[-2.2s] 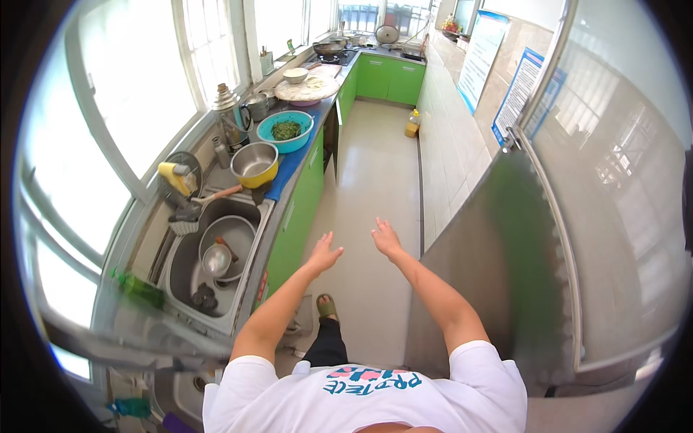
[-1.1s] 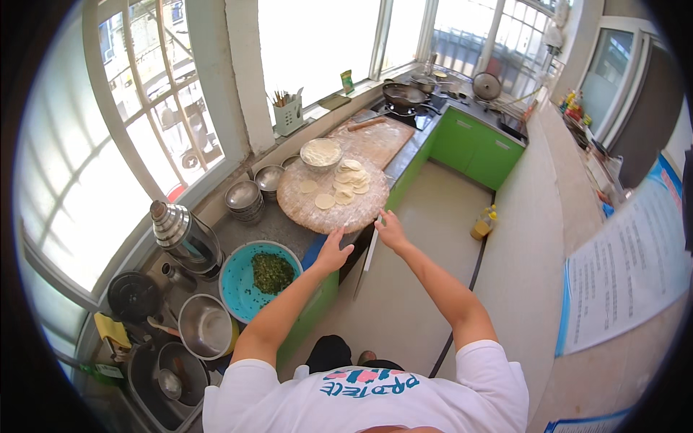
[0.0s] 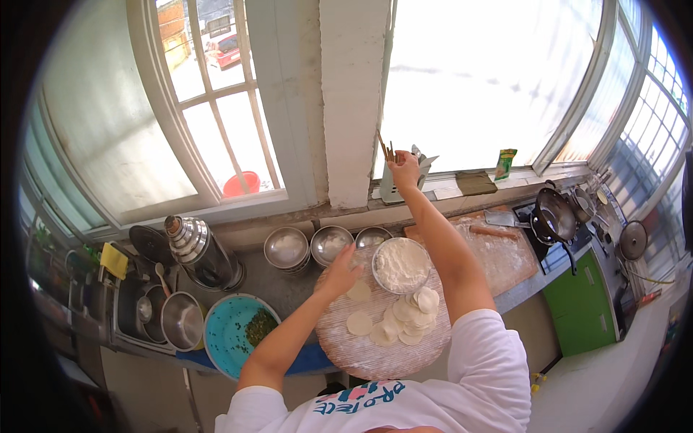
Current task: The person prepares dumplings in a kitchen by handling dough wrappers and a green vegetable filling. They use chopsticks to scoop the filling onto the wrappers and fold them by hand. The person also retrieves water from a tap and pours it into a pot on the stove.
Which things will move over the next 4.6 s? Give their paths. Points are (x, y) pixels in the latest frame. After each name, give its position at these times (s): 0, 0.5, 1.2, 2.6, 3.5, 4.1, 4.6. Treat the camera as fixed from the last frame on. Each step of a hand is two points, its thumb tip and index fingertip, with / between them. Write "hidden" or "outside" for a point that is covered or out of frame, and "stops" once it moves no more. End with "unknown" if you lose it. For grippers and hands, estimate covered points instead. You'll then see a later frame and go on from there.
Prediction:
bunch of wooden chopsticks: (389, 153) (388, 150) (382, 197) (116, 411) hidden hidden hidden
left hand: (362, 267)/(353, 245) (371, 254)/(358, 234) (362, 240)/(350, 216) (128, 415)/(132, 409) unknown
right hand: (391, 164)/(398, 155) (388, 158)/(392, 158) (373, 190)/(374, 188) (103, 388)/(111, 395) unknown

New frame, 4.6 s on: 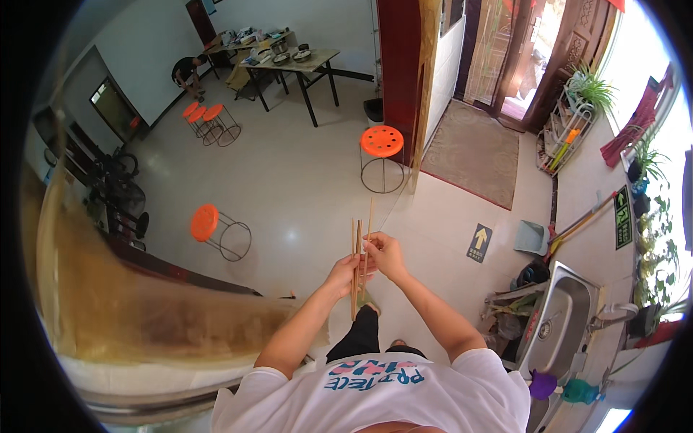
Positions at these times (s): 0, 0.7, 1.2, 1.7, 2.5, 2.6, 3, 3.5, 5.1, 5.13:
bunch of wooden chopsticks: (360, 263) (330, 137) (305, 89) (291, 67) (287, 59) (287, 61) (287, 63) (286, 61) hidden hidden
left hand: (359, 252)/(369, 257) (329, 144)/(335, 148) (307, 90)/(313, 92) (285, 67)/(289, 69) (284, 60)/(285, 63) (283, 62)/(284, 65) (284, 63)/(285, 64) (282, 62)/(283, 64) (241, 146)/(244, 162) (242, 150)/(246, 165)
right hand: (367, 242)/(366, 240) (328, 126)/(324, 133) (305, 90)/(303, 95) (290, 68)/(288, 72) (285, 62)/(283, 64) (286, 65)/(284, 66) (286, 67)/(285, 69) (289, 58)/(292, 64) (224, 125)/(221, 128) (224, 128)/(221, 131)

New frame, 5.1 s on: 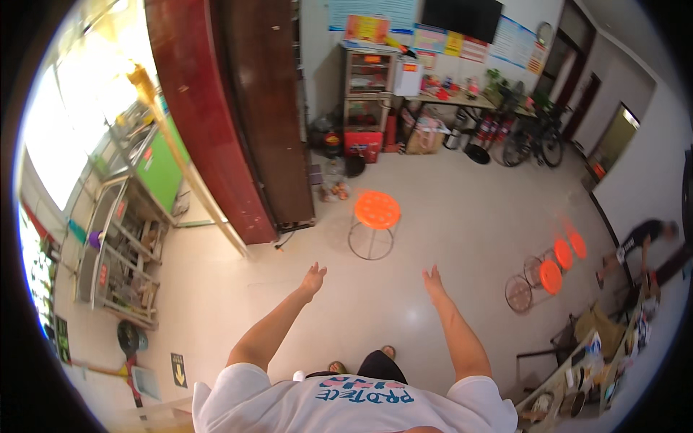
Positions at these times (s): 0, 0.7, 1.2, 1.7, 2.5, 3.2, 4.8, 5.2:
left hand: (326, 269)/(316, 265) (199, 261)/(197, 267) (148, 257)/(144, 258) (133, 212)/(129, 213) (148, 145)/(147, 145) (171, 106)/(171, 108) (180, 99)/(181, 101) (171, 85)/(170, 88)
right hand: (422, 270)/(435, 266) (259, 206)/(268, 200) (174, 219)/(181, 210) (159, 184)/(166, 178) (171, 129)/(178, 127) (185, 99)/(187, 100) (183, 84)/(181, 87) (180, 77)/(180, 80)

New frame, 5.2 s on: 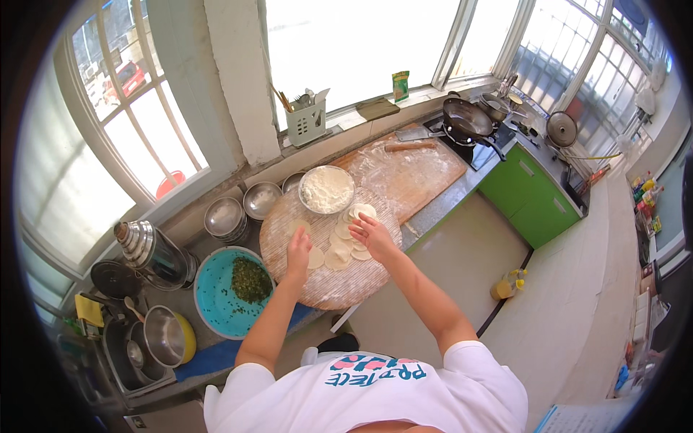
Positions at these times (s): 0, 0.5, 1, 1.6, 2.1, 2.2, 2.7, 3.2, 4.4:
metal bowl of flour: (326, 189) (325, 191) (377, 169) (402, 170) (406, 165) stops
round bamboo tray with wrappers: (330, 245) (330, 245) (330, 245) (330, 245) (327, 246) (328, 244) (330, 242) (368, 185) (330, 236)
left hand: (305, 236)/(301, 228) (303, 204)/(301, 199) (357, 184)/(349, 179) (360, 210)/(350, 204) (296, 252)/(284, 247) (287, 260)/(273, 255) (272, 278)/(257, 282) (302, 205)/(288, 205) (283, 274)/(279, 269)
right hand: (361, 222)/(359, 215) (348, 199)/(344, 191) (393, 180)/(390, 171) (417, 181)/(415, 173) (395, 203)/(390, 207) (384, 209)/(378, 214) (381, 211)/(375, 206) (429, 165)/(423, 159) (381, 199)/(378, 191)

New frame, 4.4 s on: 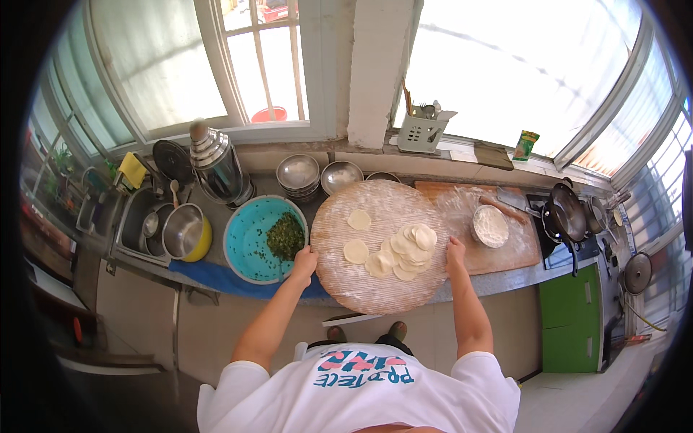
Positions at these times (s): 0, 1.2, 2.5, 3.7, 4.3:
round dough wrapper: (358, 220) (356, 219) (387, 239) hidden hidden
left hand: (317, 252)/(317, 246) (331, 230)/(336, 226) (381, 229)/(390, 227) (552, 247)/(555, 253) (583, 237)/(585, 244)
right hand: (447, 242)/(449, 233) (357, 218)/(358, 215) (412, 257)/(414, 242) (570, 272)/(567, 264) (589, 259)/(588, 254)

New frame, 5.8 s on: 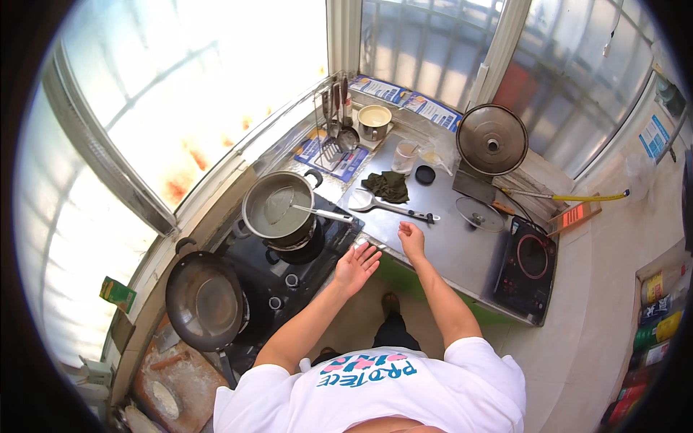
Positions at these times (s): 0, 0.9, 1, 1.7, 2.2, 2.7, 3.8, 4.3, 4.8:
black round jar lid: (424, 174) (416, 179) (418, 177) (401, 146) (414, 129) (415, 127) (415, 127) (415, 127) hidden
clear plastic seasoning jar: (404, 157) (404, 157) (404, 157) (399, 161) (413, 140) (413, 141) (413, 141) (413, 141) hidden
left hand: (351, 249)/(367, 246) (394, 182)/(399, 183) (393, 180)/(396, 181) (391, 170)/(391, 172) (392, 169)/(392, 172) (385, 169)/(387, 173) (254, 292)/(265, 267) outside/(202, 408) outside
right hand: (397, 233)/(399, 224) (416, 191)/(416, 167) (418, 189)/(415, 166) (401, 162)/(406, 146) (410, 141)/(418, 128) (406, 161)/(408, 153) (272, 293)/(254, 282) (204, 386)/(202, 387) (173, 425)/(178, 431)

